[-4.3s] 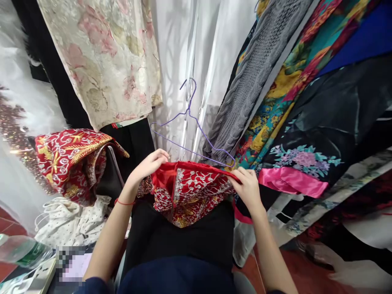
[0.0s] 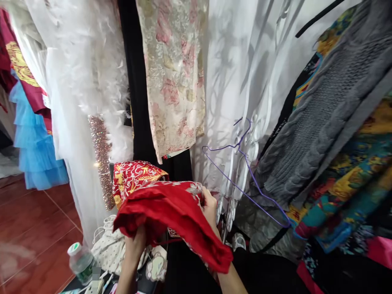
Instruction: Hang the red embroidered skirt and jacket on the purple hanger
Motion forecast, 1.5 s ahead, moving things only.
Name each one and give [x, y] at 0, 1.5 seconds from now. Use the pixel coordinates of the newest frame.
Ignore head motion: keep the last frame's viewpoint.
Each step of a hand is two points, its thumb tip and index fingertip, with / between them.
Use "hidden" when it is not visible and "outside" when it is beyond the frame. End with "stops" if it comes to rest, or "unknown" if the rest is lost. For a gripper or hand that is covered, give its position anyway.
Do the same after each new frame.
red embroidered skirt: [170, 214] [237, 225]
left hand: [140, 220]/[137, 229] [215, 164]/[210, 169]
right hand: [195, 194]/[191, 194] [294, 244]/[291, 248]

